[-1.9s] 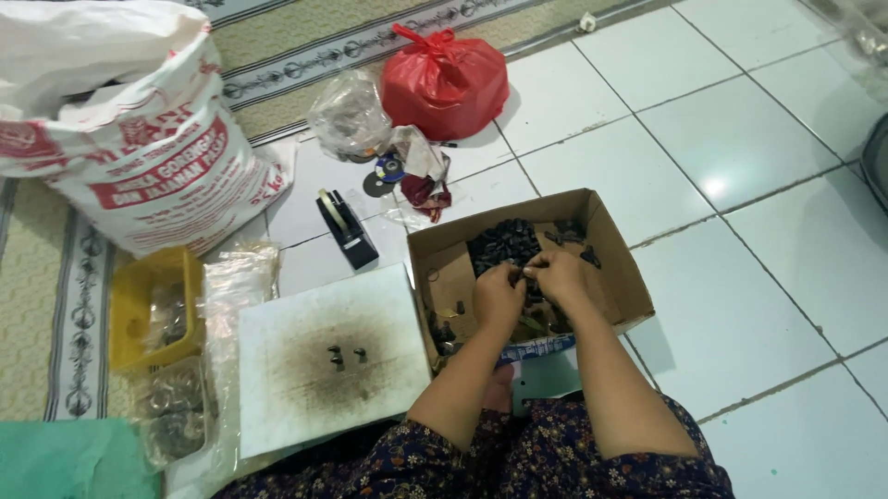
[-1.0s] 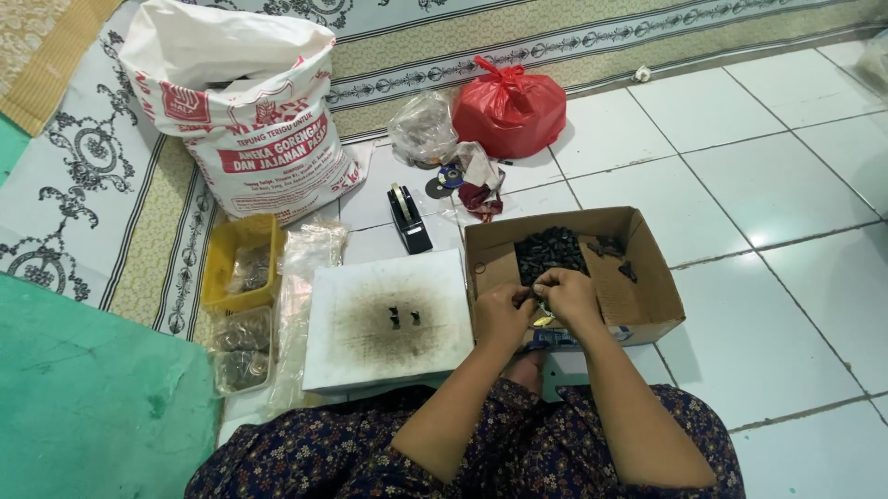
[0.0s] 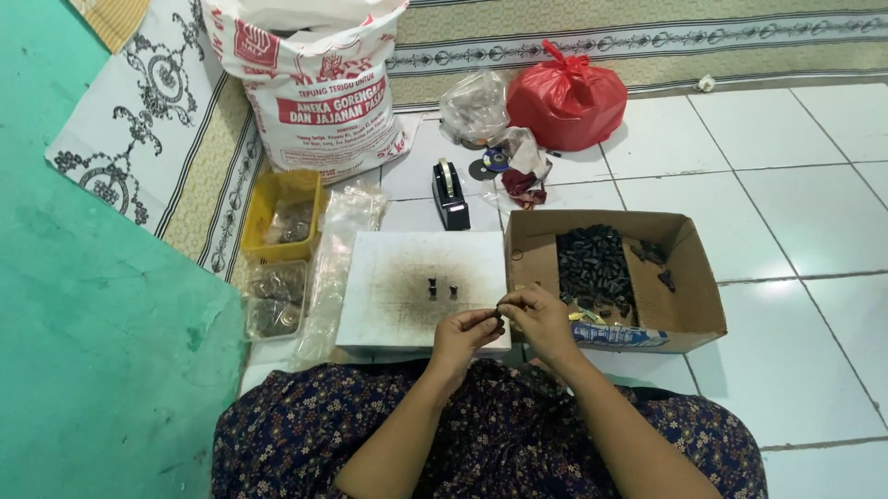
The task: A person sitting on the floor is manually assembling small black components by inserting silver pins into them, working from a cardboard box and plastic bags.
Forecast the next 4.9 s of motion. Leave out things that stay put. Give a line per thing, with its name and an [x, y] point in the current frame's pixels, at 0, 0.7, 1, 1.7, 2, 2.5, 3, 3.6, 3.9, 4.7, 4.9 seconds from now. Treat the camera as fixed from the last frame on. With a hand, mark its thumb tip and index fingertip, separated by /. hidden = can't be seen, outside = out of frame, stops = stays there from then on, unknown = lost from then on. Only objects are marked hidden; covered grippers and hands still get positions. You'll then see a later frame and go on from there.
small black component: [497, 313] [494, 330] [493, 334] [457, 275] stops
small black component: hidden hidden hidden hidden hidden hidden hidden hidden [601, 266] [538, 278] [499, 298]
left hand: [498, 319]/[497, 312] [494, 332]/[494, 326] [493, 335]/[493, 328] [440, 279]/[446, 265] [443, 294]/[455, 273] [469, 276]/[481, 261] [595, 283]/[604, 276] [579, 276]/[585, 268] [599, 268]/[600, 266] [532, 281]/[532, 274] [500, 301]/[497, 296]
right hand: [502, 304]/[501, 300] [496, 333]/[497, 326] [494, 337]/[496, 330] [465, 276]/[468, 270] [471, 285]/[468, 279] [543, 258]/[540, 244] [633, 277]/[635, 266] [606, 271]/[601, 265] [610, 265]/[609, 262] [546, 275]/[552, 259] [515, 294]/[522, 278]

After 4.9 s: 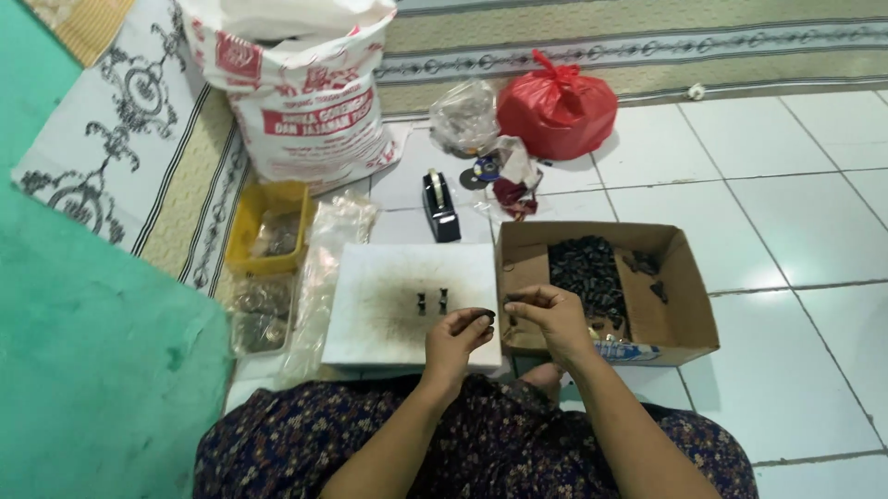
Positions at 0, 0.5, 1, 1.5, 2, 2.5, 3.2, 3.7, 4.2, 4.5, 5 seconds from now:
small black component: [488, 315] [475, 327] [475, 322] [478, 330] [472, 324] [475, 323] [487, 340] [479, 329] [432, 283] [430, 284] [434, 289]
left hand: [489, 318]/[487, 312] [472, 329]/[473, 324] [476, 324]/[477, 320] [482, 328]/[481, 325] [467, 318]/[469, 316] [478, 327]/[472, 317] [486, 345]/[481, 334] [479, 330]/[472, 320] [432, 286]/[427, 280] [417, 287]/[415, 271] [422, 295]/[422, 270]
right hand: [504, 310]/[511, 294] [483, 333]/[481, 319] [478, 324]/[480, 312] [480, 331]/[481, 324] [477, 329]/[477, 318] [481, 329]/[481, 318] [487, 347]/[491, 333] [479, 331]/[482, 325] [434, 290]/[437, 280] [437, 282]/[436, 276] [446, 288]/[440, 287]

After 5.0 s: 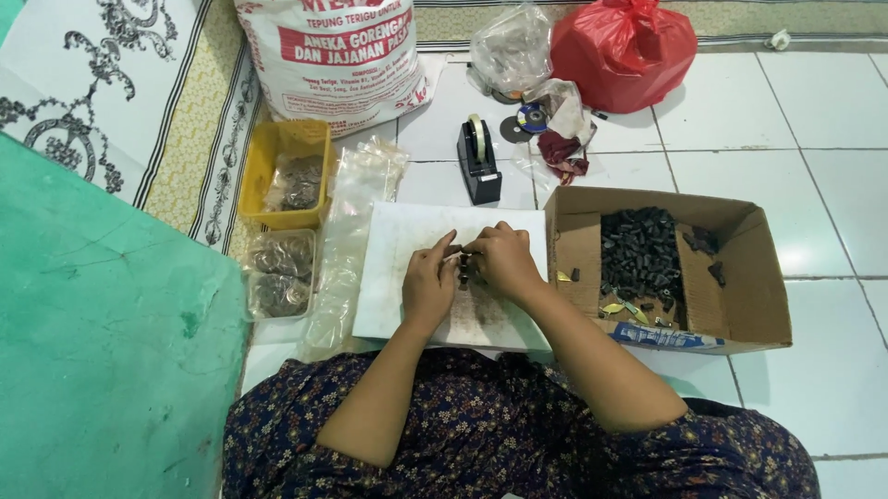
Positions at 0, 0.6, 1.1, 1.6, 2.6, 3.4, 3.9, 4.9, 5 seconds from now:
small black component: hidden hidden hidden hidden hidden [637, 246] [625, 268] [499, 318] [499, 320]
left hand: [451, 263]/[453, 235] [618, 270]/[629, 250] [627, 280]/[627, 262] [626, 281]/[627, 270] [619, 271]/[622, 256] [639, 246]/[640, 235] [632, 267]/[631, 258] [493, 319]/[498, 313] [493, 316]/[499, 317]
right hand: [477, 255]/[470, 254] [660, 262]/[665, 252] [645, 270]/[643, 273] [647, 274]/[642, 276] [630, 272]/[637, 266] [633, 252]/[631, 244] [623, 271]/[611, 269] [533, 313]/[536, 297] [520, 319]/[523, 303]

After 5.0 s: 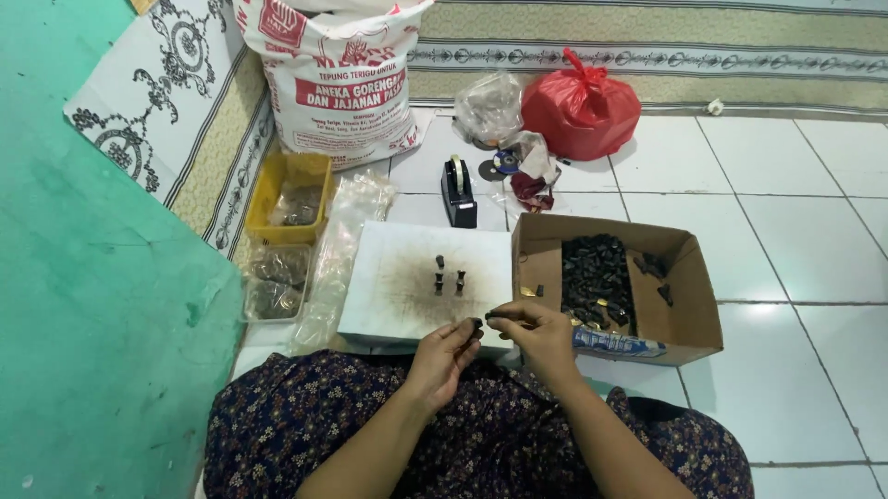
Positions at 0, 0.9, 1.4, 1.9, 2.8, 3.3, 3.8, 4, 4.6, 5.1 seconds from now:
small black component: [476, 324] [487, 346] [499, 352] [490, 326] [472, 257] [491, 248] [473, 248] stops
left hand: [470, 319]/[476, 323] [488, 337]/[487, 341] [497, 343]/[496, 348] [489, 318]/[489, 323] [462, 250]/[465, 237] [475, 246]/[472, 230] [597, 257]/[595, 244] [610, 277]/[610, 267] [620, 252]/[610, 253] [627, 261]/[619, 256]
right hand: [491, 318]/[495, 306] [497, 349]/[491, 337] [502, 359]/[500, 347] [497, 329]/[496, 326] [480, 261]/[480, 255] [489, 261]/[486, 252] [632, 271]/[635, 262] [617, 280]/[626, 273] [615, 265]/[617, 263] [625, 253]/[627, 251]

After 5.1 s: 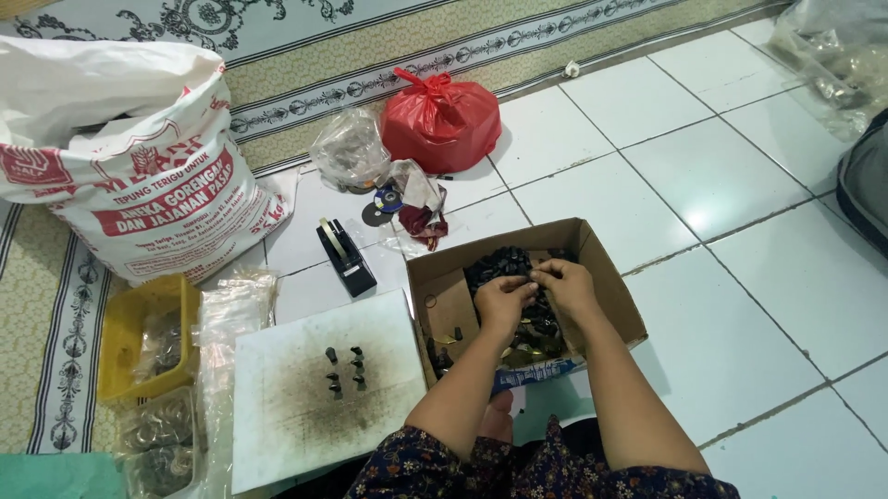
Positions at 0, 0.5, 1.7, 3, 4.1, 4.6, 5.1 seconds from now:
small black component: [533, 280] [541, 280] [441, 343] [410, 414] [384, 392] [338, 371] [329, 387]
left hand: [534, 285]/[526, 280] [543, 280]/[534, 278] [434, 345]/[434, 337] [392, 413]/[401, 412] [364, 395]/[375, 392] [285, 396]/[293, 378] [305, 389]/[303, 370]
right hand: [532, 272]/[534, 268] [542, 266]/[537, 266] [451, 317]/[451, 310] [398, 420]/[402, 410] [369, 408]/[373, 390] [334, 376]/[335, 373] [352, 378]/[348, 367]

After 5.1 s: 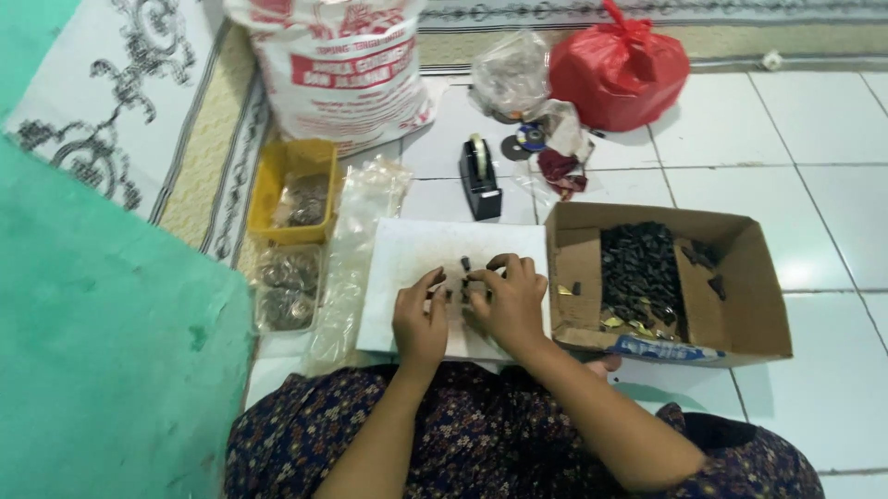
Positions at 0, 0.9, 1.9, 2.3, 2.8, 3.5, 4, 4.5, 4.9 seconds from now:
small black component: hidden hidden [611, 274] [648, 273] [652, 271] [570, 318] [563, 324] [542, 349] [528, 355]
left hand: [437, 288]/[439, 271] [633, 293]/[641, 257] [612, 276]/[620, 269] [658, 281]/[646, 269] [656, 273]/[648, 269] [569, 307]/[571, 318] [559, 310]/[562, 324] [537, 342]/[539, 346] [522, 347]/[526, 349]
right hand: [475, 294]/[475, 283] [643, 283]/[652, 261] [646, 285]/[644, 288] [653, 268]/[655, 267] [654, 265]/[655, 265] [593, 307]/[592, 301] [575, 316]/[576, 312] [550, 346]/[551, 345] [532, 355]/[535, 352]

